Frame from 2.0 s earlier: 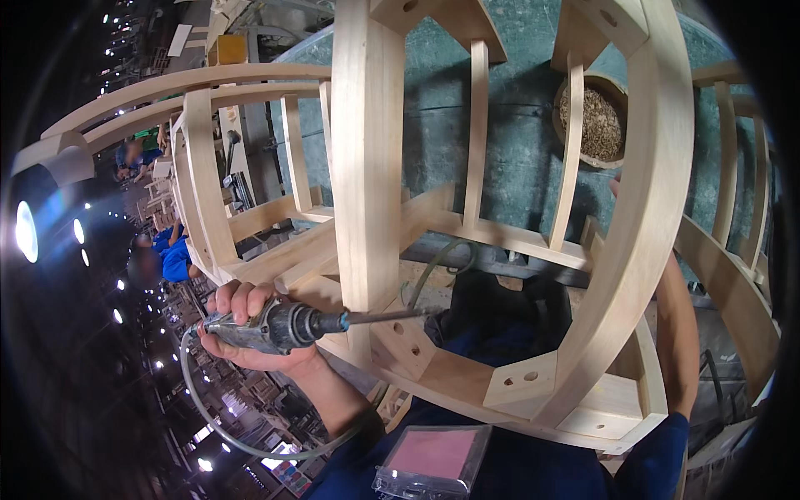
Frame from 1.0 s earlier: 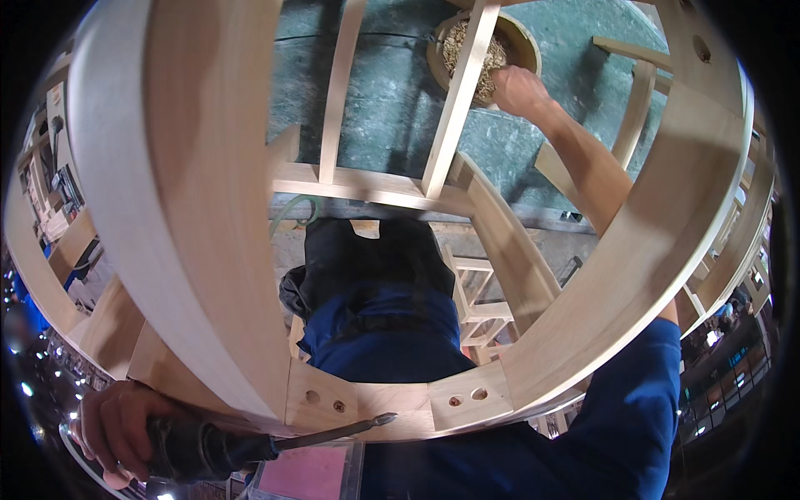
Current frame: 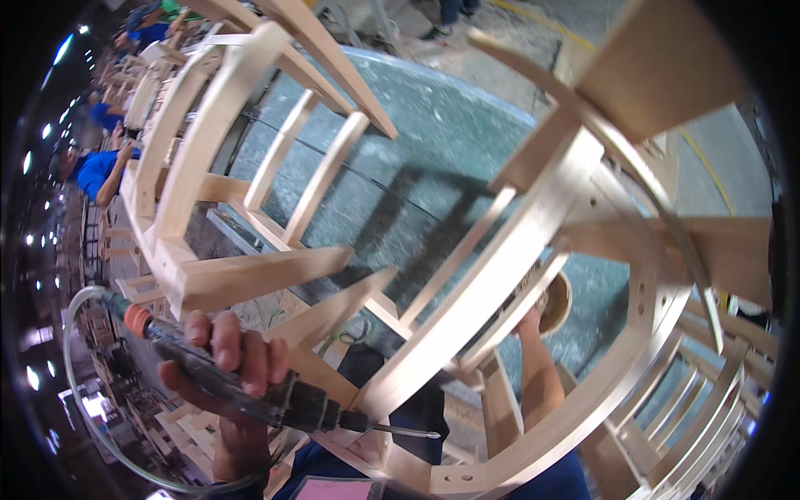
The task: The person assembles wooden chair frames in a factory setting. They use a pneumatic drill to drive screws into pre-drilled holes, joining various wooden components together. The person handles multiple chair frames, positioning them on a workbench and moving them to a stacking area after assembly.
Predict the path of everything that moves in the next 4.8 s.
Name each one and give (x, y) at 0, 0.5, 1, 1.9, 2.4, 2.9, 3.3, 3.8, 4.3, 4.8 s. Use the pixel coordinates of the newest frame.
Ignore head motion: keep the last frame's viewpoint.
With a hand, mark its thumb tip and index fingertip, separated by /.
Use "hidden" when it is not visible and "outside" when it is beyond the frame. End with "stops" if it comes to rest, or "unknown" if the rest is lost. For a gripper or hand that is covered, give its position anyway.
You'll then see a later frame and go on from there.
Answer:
pneumatic drill with air hose: (256, 389) (220, 391) (216, 383) (236, 414) (170, 445) (125, 365) (110, 337) (109, 312) (109, 297) (113, 289)
long thin wooden stick: (625, 156) (625, 156) (625, 156) (625, 156) (675, 190) (169, 258) (250, 135) (253, 131) (253, 132) (255, 141)
handful of screws: hidden (530, 320) (553, 326) hidden hidden hidden hidden hidden hidden hidden
left hand: (158, 371)/(195, 335) (174, 380)/(198, 348) (174, 366)/(203, 335) (182, 384)/(216, 363) (157, 444)/(147, 428) (114, 364)/(109, 346) (101, 344)/(100, 325) (99, 317)/(100, 298) (97, 301)/(101, 282) (94, 292)/(99, 271)
right hand: (510, 287)/(519, 277) (523, 304)/(516, 307) (552, 315)/(547, 316) (689, 238)/(697, 220) (680, 215)/(691, 198) (132, 200)/(168, 184) (221, 96)/(247, 90) (234, 96)/(257, 94) (233, 100)/(258, 96) (219, 102)/(241, 94)

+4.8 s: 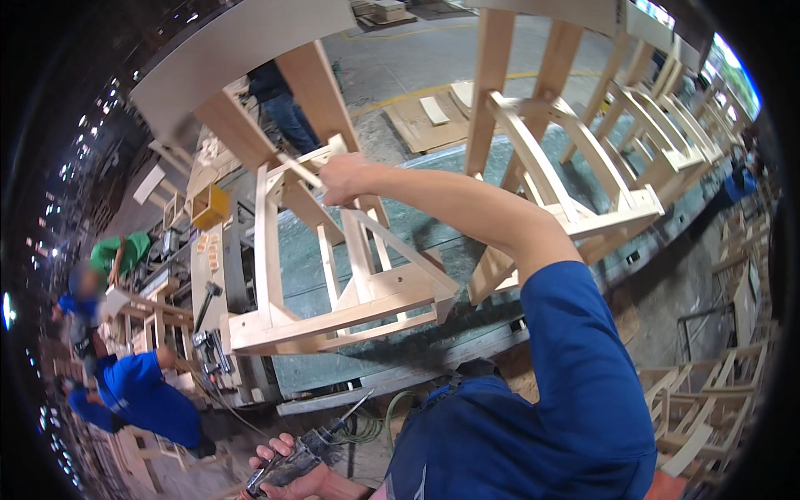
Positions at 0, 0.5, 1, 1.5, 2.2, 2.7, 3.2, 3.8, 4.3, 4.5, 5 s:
pneumatic drill with air hose: (295, 464) (291, 452) (304, 451) (308, 462) (302, 474) (300, 474) (299, 467) (300, 463) (301, 467) (302, 470) (309, 484)
long thin wooden stick: (369, 221) (354, 221) (358, 220) (321, 232) (303, 260) (287, 251) (290, 244) (283, 244) (282, 223) (285, 213) (287, 197)
left hand: (265, 489)/(257, 460) (262, 476)/(256, 443) (273, 474)/(266, 441) (284, 484)/(278, 452) (289, 493)/(276, 464) (289, 489)/(275, 463) (288, 482)/(275, 456) (289, 478)/(277, 452) (300, 472)/(281, 450) (301, 474)/(284, 453) (309, 487)/(290, 469)
right hand: (334, 201)/(343, 194) (335, 202)/(337, 197) (342, 201)/(342, 197) (317, 198)/(321, 207) (310, 239)/(310, 229) (296, 232)/(295, 223) (299, 228)/(297, 219) (292, 225)/(288, 218) (292, 205)/(291, 196) (293, 200)/(292, 192) (292, 196)/(292, 190)

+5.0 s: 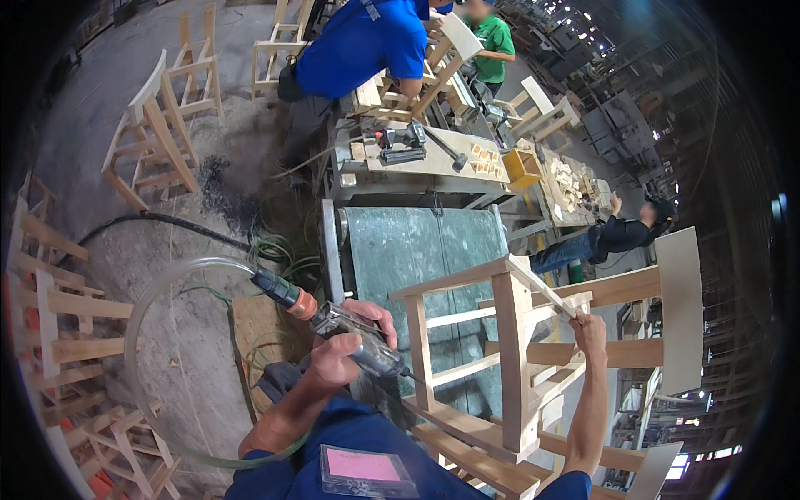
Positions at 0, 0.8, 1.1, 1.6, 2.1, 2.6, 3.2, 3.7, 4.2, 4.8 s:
pneumatic drill with air hose: (356, 339) (382, 336) (465, 402) (468, 461) (392, 483) (590, 386) (590, 394) (489, 383) (381, 412) (422, 361)
long thin wooden stick: (559, 300) (594, 330) (584, 484) (587, 403) (584, 320) stops
handful of screws: hidden hidden hidden hidden hidden (543, 401) (564, 376) (576, 361) (560, 346) (553, 349)
left hand: (353, 340)/(376, 313) (359, 314)/(394, 297) (465, 385)/(485, 374) (463, 459)/(485, 447) (384, 491)/(404, 460) (597, 393)/(617, 337) (584, 421)/(588, 384) (457, 416)/(487, 355) (375, 417)/(385, 397) (438, 337)/(448, 352)
right hand: (571, 320)/(574, 318) (601, 366)/(602, 370) outside (587, 425)/(585, 426) (589, 327)/(587, 327) (582, 376)/(527, 383) (646, 350)/(628, 357) (589, 342)/(582, 339) (571, 333)/(565, 329) (565, 335)/(556, 332)

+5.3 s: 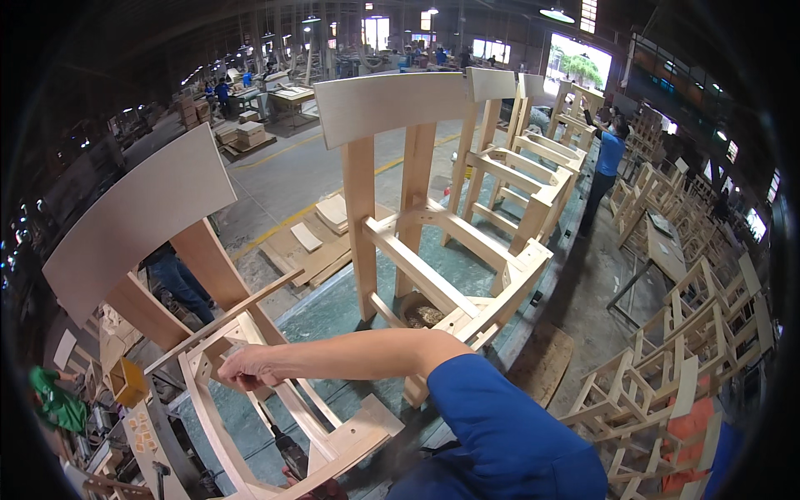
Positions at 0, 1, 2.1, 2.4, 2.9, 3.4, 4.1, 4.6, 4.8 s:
pneumatic drill with air hose: (294, 459) (284, 447) (273, 441) (271, 437) (268, 436) (265, 432) (268, 435) (273, 435) (254, 400)
handful of screws: (244, 377) (241, 362) (238, 369) (239, 366) (233, 363) (234, 365) hidden hidden hidden
left hand: (290, 468)/(287, 453) (277, 469)/(270, 455) (264, 460)/(264, 444) (261, 454)/(261, 439) (253, 448)/(253, 434) (254, 445)/(254, 433) (252, 447)/(253, 433) (262, 442)/(272, 428) (238, 406)/(247, 386)
right hand: (218, 372)/(227, 375) (220, 355)/(223, 359) (217, 365)/(220, 367) (219, 361)/(220, 366) (221, 350)/(218, 352) (223, 347)/(222, 352) (212, 358)/(224, 365) (218, 354)/(228, 360) (228, 340)/(239, 349)

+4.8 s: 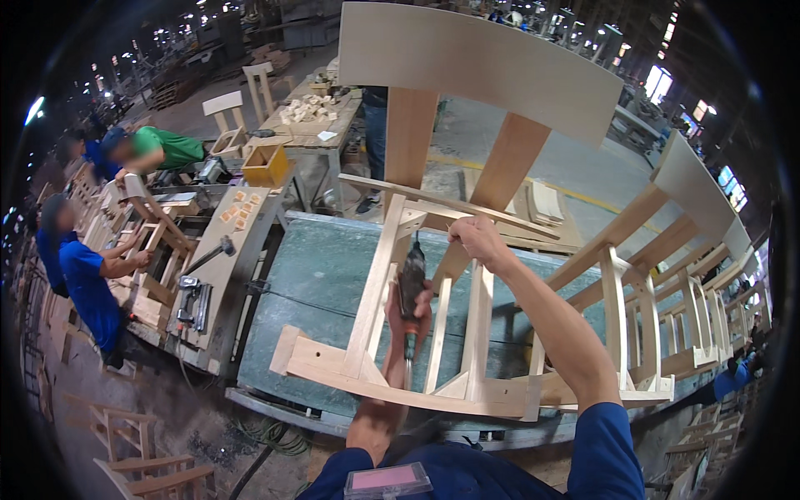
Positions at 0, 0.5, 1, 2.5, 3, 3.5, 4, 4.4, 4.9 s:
pneumatic drill with air hose: (411, 287) (407, 264) (415, 260) (420, 347) (412, 352) (403, 335) (403, 330) (408, 326) (412, 325)
left hand: (391, 279)/(417, 272) (387, 256)/(413, 248) (394, 259)/(421, 251) (412, 339)/(426, 330) (412, 345)/(427, 338) (390, 340)/(401, 334) (389, 330)/(402, 325) (395, 324)/(407, 319) (395, 317)/(412, 312)
right hand: (453, 228)/(453, 242) (453, 237)/(451, 244) (464, 228)/(458, 235) (436, 229)/(438, 238) (432, 236)/(432, 243) (418, 239)/(415, 249) (418, 234)/(418, 245) (417, 243)/(416, 255) (418, 244)/(414, 256)

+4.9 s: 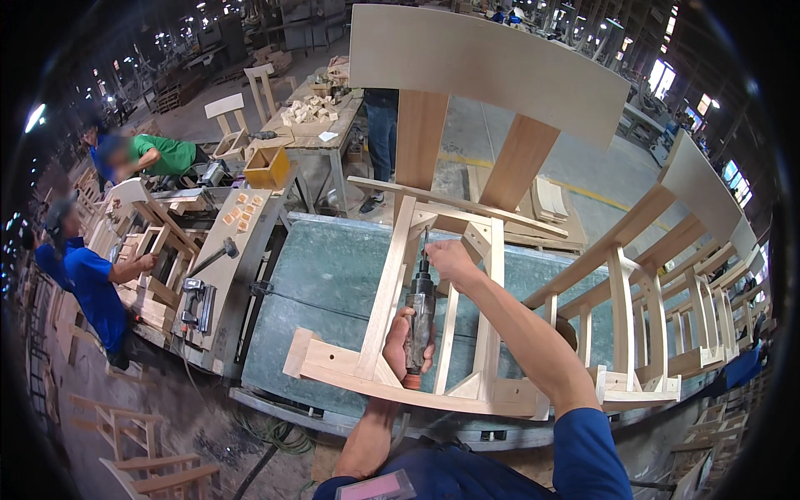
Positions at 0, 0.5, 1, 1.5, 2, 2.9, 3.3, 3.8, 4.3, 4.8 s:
pneumatic drill with air hose: (418, 325) (420, 322) (421, 321) (411, 355) (415, 350) (441, 340) (443, 335) stops
left hand: (400, 316)/(418, 312) (398, 315)/(414, 308) (396, 319)/(412, 309) (386, 352)/(400, 345) (393, 349)/(408, 342) (422, 328)/(441, 326) (427, 324)/(442, 321) (431, 321)/(446, 318) stops
right hand: (425, 243)/(421, 255) (427, 243)/(421, 250) (445, 229)/(437, 238) (420, 237)/(428, 251) (433, 237)/(431, 251) (496, 229)/(483, 241) (494, 229)/(483, 244) (493, 232)/(483, 243) (493, 233)/(481, 241) (492, 231)/(477, 238)

